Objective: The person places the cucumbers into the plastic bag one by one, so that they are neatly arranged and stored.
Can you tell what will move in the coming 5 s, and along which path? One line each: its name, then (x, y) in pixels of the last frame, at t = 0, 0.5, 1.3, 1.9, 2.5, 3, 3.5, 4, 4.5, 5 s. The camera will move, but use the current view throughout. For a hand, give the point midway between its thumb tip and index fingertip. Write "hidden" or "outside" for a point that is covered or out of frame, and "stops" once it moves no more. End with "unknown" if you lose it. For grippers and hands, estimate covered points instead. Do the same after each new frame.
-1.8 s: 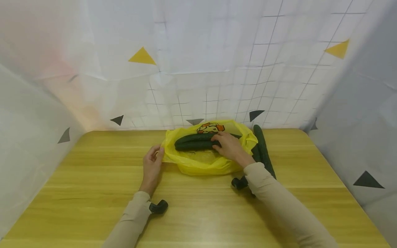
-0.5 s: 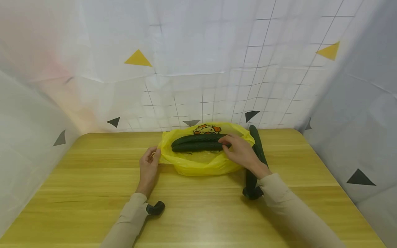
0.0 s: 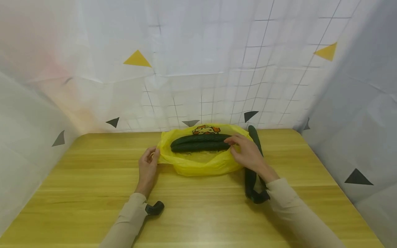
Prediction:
long dark green cucumber: (256, 145) (256, 145) (256, 145) (256, 145) (256, 145) (256, 145) (262, 161) (262, 161) (262, 161) (264, 156)
right hand: (231, 145) (238, 145) (251, 145) (261, 145) (263, 149) (263, 150) (263, 152) (264, 152) (264, 152) (267, 149)

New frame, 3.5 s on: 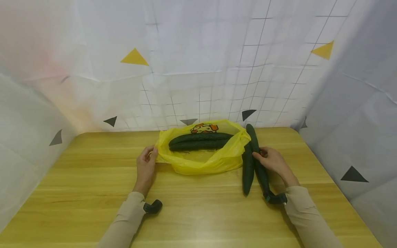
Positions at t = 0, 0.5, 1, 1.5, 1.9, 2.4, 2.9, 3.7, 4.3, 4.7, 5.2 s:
long dark green cucumber: (258, 159) (258, 159) (259, 159) (260, 154) (261, 151) (262, 146) (266, 139) (268, 127) (266, 120) (262, 118) (258, 115)
right hand: (260, 150) (261, 150) (262, 150) (265, 147) (266, 143) (267, 140) (272, 134) (273, 127) (269, 122) (266, 121) (261, 118)

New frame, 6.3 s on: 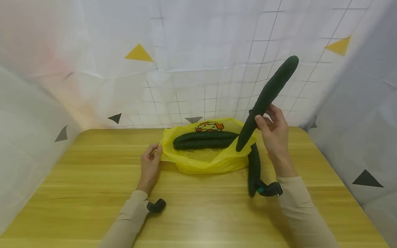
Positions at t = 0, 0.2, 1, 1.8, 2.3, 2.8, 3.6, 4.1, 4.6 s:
long dark green cucumber: (264, 103) (260, 103) (240, 106) (219, 121) (217, 124) (212, 130) (204, 142) (201, 145) (201, 148)
right hand: (264, 111) (261, 111) (241, 115) (227, 127) (226, 129) (224, 134) (216, 142) (214, 146) (214, 149)

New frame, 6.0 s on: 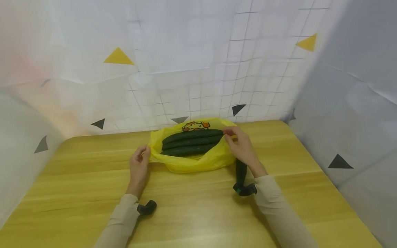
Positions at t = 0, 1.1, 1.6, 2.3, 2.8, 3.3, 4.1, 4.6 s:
long dark green cucumber: (241, 165) (241, 165) (237, 163) (239, 162) (239, 156) (242, 148) (251, 125) (238, 117)
right hand: (228, 133) (244, 144) (244, 145) (246, 145) (248, 143) (253, 138) (261, 118) (257, 114)

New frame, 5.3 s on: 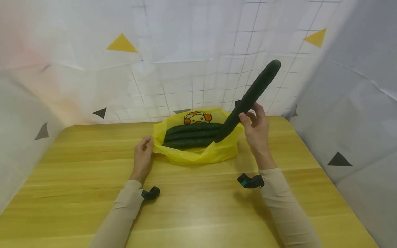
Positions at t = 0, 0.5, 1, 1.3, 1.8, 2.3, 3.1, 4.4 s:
long dark green cucumber: (247, 102) (236, 103) (220, 111) (213, 112) (199, 117) (195, 123) (193, 138) (192, 144)
right hand: (247, 108) (237, 109) (223, 114) (219, 117) (213, 123) (211, 127) (206, 138) (204, 145)

